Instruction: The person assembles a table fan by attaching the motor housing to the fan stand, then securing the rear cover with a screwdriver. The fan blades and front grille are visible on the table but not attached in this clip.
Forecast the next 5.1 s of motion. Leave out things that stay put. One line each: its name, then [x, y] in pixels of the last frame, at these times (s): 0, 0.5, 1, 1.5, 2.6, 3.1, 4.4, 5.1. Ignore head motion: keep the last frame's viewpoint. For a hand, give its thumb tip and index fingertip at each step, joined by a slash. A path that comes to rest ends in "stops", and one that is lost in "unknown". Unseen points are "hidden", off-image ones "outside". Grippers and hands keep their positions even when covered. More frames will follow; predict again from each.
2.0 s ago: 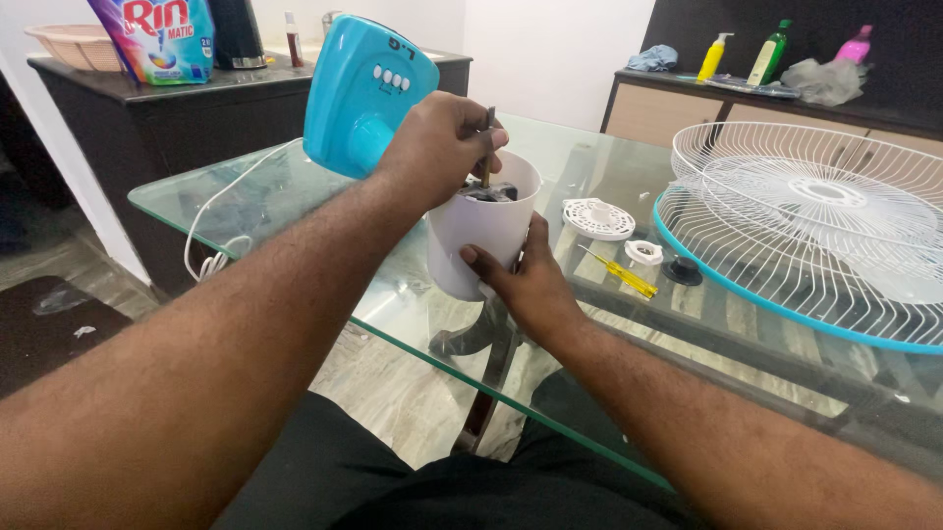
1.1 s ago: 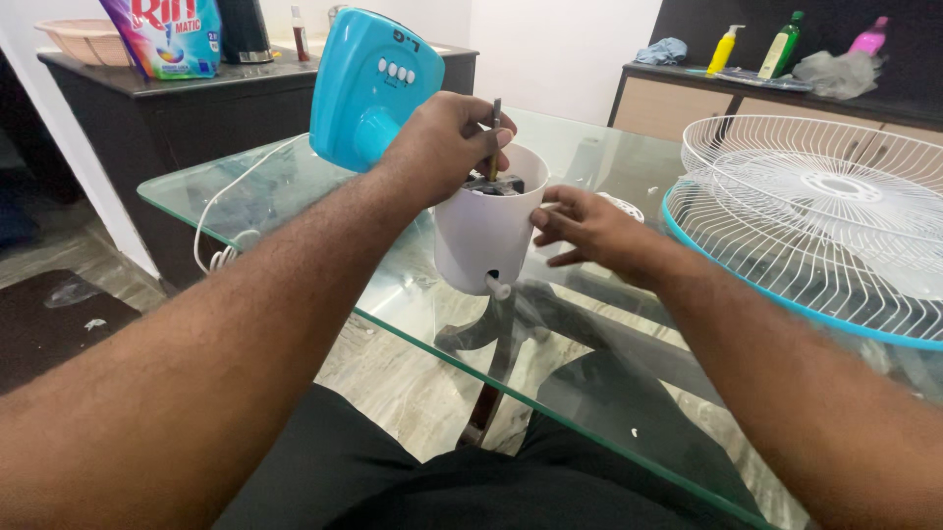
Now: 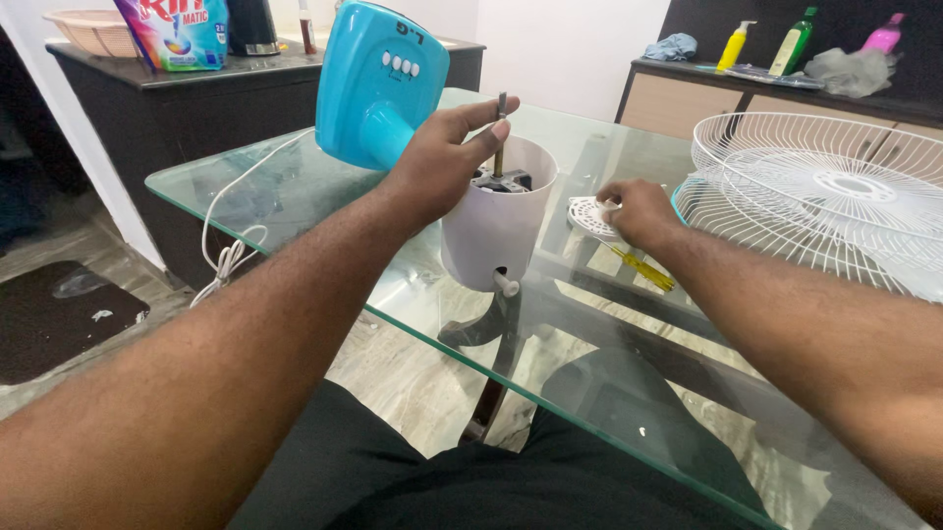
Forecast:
round white perforated motor cover: [598, 216] [572, 107] [504, 41] [489, 58] [486, 102] [487, 109] [494, 131] [497, 146]
left hand: [507, 126]/[516, 103] [501, 126]/[511, 109] [448, 81]/[488, 97] [455, 101]/[461, 89] [418, 92]/[457, 82] [414, 94]/[447, 86] [513, 202]/[460, 87] [513, 199]/[480, 140]
right hand: [604, 218]/[598, 201] [573, 112]/[576, 90] [516, 67]/[511, 21] [499, 67]/[483, 26] [503, 120]/[485, 84] [498, 118]/[489, 89] [518, 218]/[508, 136] [509, 210]/[514, 145]

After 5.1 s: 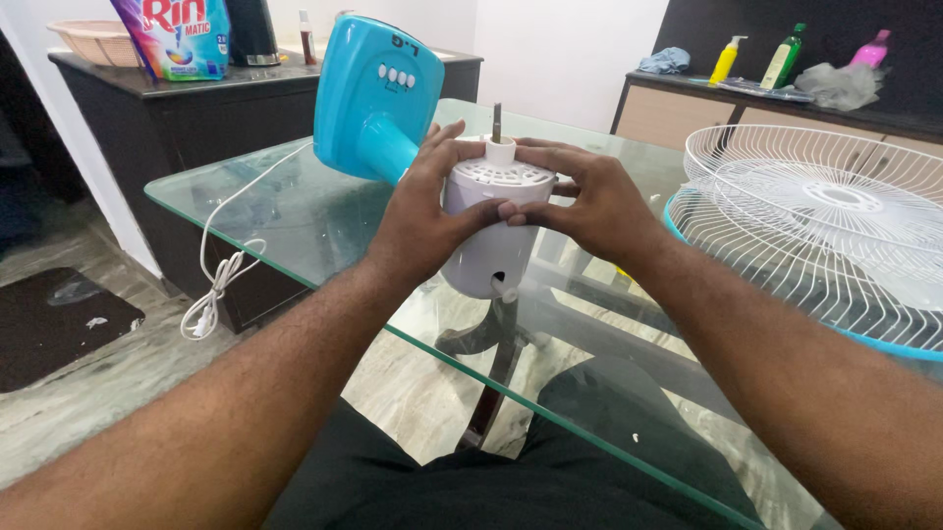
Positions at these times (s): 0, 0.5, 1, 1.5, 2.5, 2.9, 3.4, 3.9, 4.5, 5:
left hand: [511, 210]/[479, 152] [510, 203]/[484, 148] [511, 206]/[484, 143] [522, 220]/[474, 118] [512, 203]/[482, 140] [493, 194]/[491, 142] [490, 195]/[493, 146] [489, 193]/[492, 153] [483, 190]/[489, 148] [487, 189]/[493, 144]
right hand: [507, 221]/[512, 157] [507, 218]/[516, 161] [513, 214]/[518, 135] [504, 181]/[510, 154] [499, 191]/[517, 113] [501, 193]/[517, 133] [494, 202]/[512, 137] [501, 201]/[515, 141] [492, 198]/[516, 136] [493, 201]/[515, 132]

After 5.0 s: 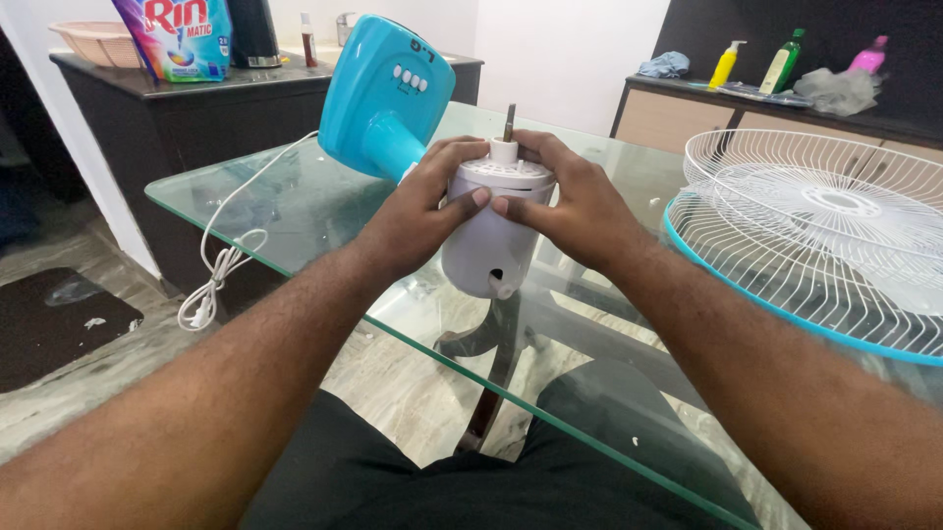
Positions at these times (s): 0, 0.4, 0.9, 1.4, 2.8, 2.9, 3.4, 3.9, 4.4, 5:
left hand: [488, 193]/[493, 149] [492, 192]/[470, 121] [525, 221]/[442, 123] [531, 213]/[434, 132] [509, 216]/[467, 147] stops
right hand: [494, 206]/[515, 137] [493, 206]/[516, 134] [519, 164]/[524, 117] [494, 181]/[496, 138] [482, 198]/[520, 93] [480, 197]/[519, 93] [476, 193]/[518, 93] [469, 193]/[514, 92] stops

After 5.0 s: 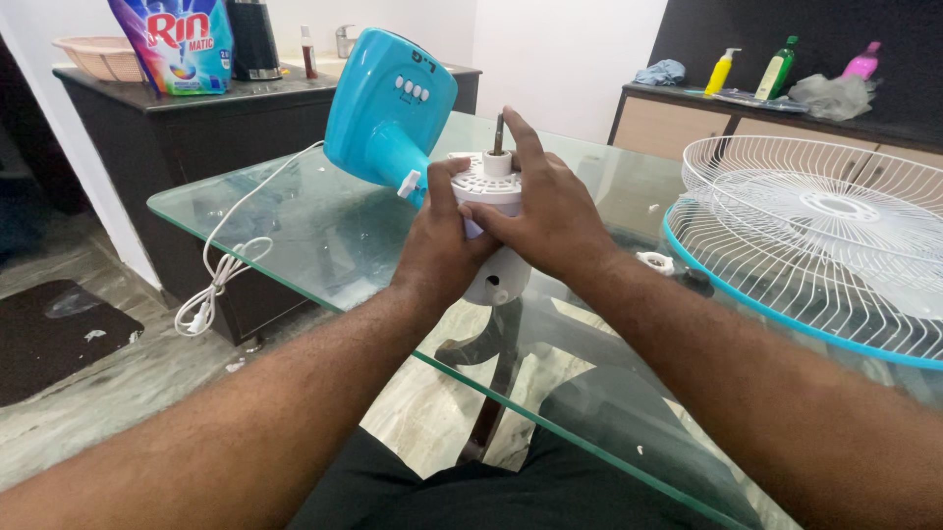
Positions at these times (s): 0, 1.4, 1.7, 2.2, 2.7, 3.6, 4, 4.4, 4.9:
table fan body with blue base and white motor housing: [501, 261] [501, 257] [501, 255] [501, 257] [498, 252] [482, 252] [484, 245] [476, 246] [475, 245]
round white perforated motor cover: [494, 180] [490, 176] [493, 177] [493, 179] [491, 179] [491, 180] [483, 177] [474, 177] [473, 178]
left hand: [507, 220]/[462, 163] [518, 225]/[458, 165] [520, 228]/[459, 167] [520, 230]/[462, 172] [518, 227]/[459, 168] [482, 227]/[467, 166] [472, 226]/[464, 162] [481, 219]/[449, 151] [489, 212]/[464, 160]
right hand: [467, 211]/[509, 108] [489, 185]/[501, 150] [484, 186]/[498, 145] [489, 188]/[502, 148] [501, 177]/[501, 146] [476, 215]/[518, 170] [507, 218]/[509, 163] [495, 220]/[503, 174] [497, 207]/[496, 179]

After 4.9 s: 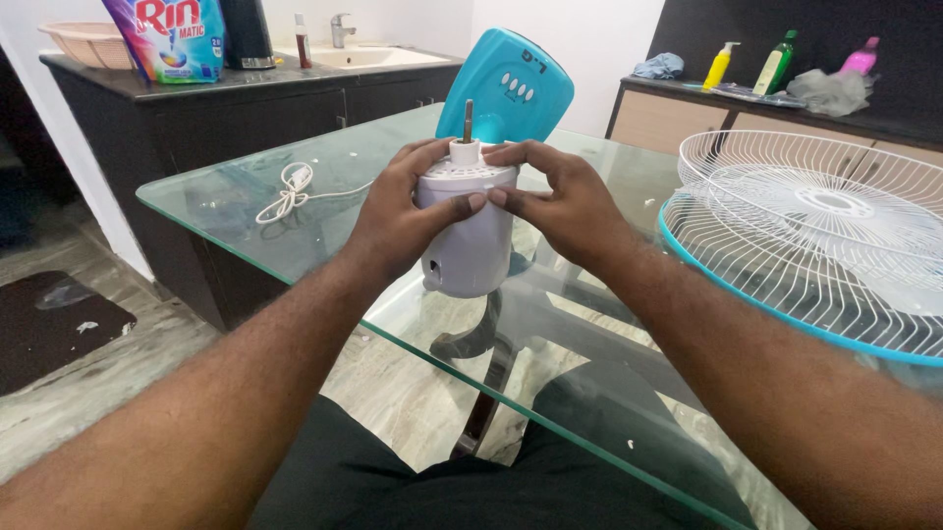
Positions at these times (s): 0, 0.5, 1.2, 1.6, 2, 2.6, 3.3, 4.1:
left hand: [482, 202]/[456, 148] [483, 201]/[462, 147] [488, 200]/[454, 154] [486, 197]/[456, 151] [486, 205]/[451, 155] [496, 202]/[462, 155] [473, 173]/[472, 155] [472, 178]/[477, 158]
right hand: [490, 196]/[489, 167] [486, 192]/[488, 170] [502, 188]/[486, 165] [506, 179]/[488, 163] [496, 218]/[490, 171] [479, 239]/[490, 175] [474, 235]/[488, 179] [472, 233]/[487, 178]

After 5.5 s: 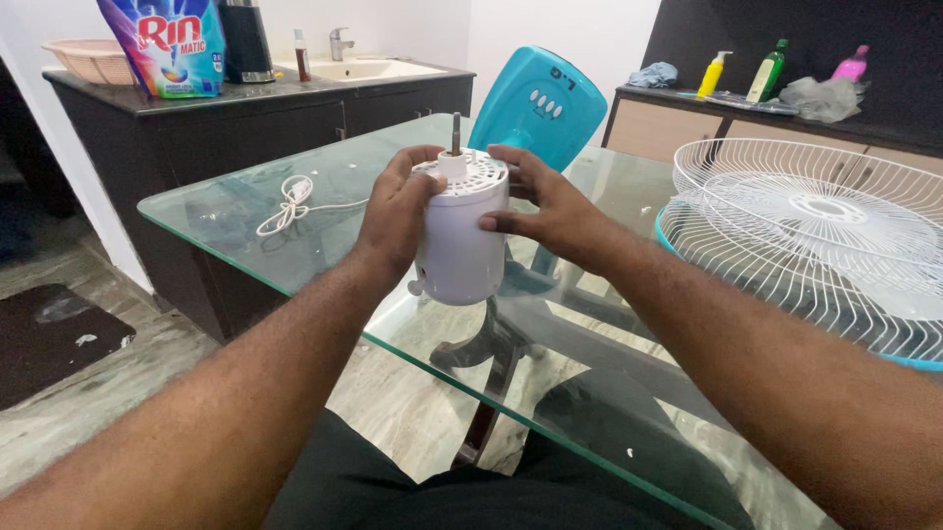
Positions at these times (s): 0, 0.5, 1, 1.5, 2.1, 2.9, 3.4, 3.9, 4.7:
table fan body with blue base and white motor housing: [461, 238] [424, 238] [412, 241] stops
round white perforated motor cover: [458, 175] [421, 171] [427, 165] [432, 164] [427, 163] [411, 180] stops
left hand: [432, 183]/[441, 156] [383, 174]/[406, 146] [458, 180]/[426, 153] [460, 186]/[426, 157] [449, 174]/[411, 152] [360, 163]/[383, 180] [356, 164]/[378, 181] [356, 164]/[362, 172] [356, 169]/[369, 179]
right hand: [477, 224]/[490, 150] [446, 224]/[471, 170] [433, 235]/[468, 164] [460, 209]/[458, 178] [456, 180]/[450, 158] [438, 149]/[437, 166] [442, 157]/[439, 170] [443, 160]/[420, 168] [444, 164]/[425, 170]

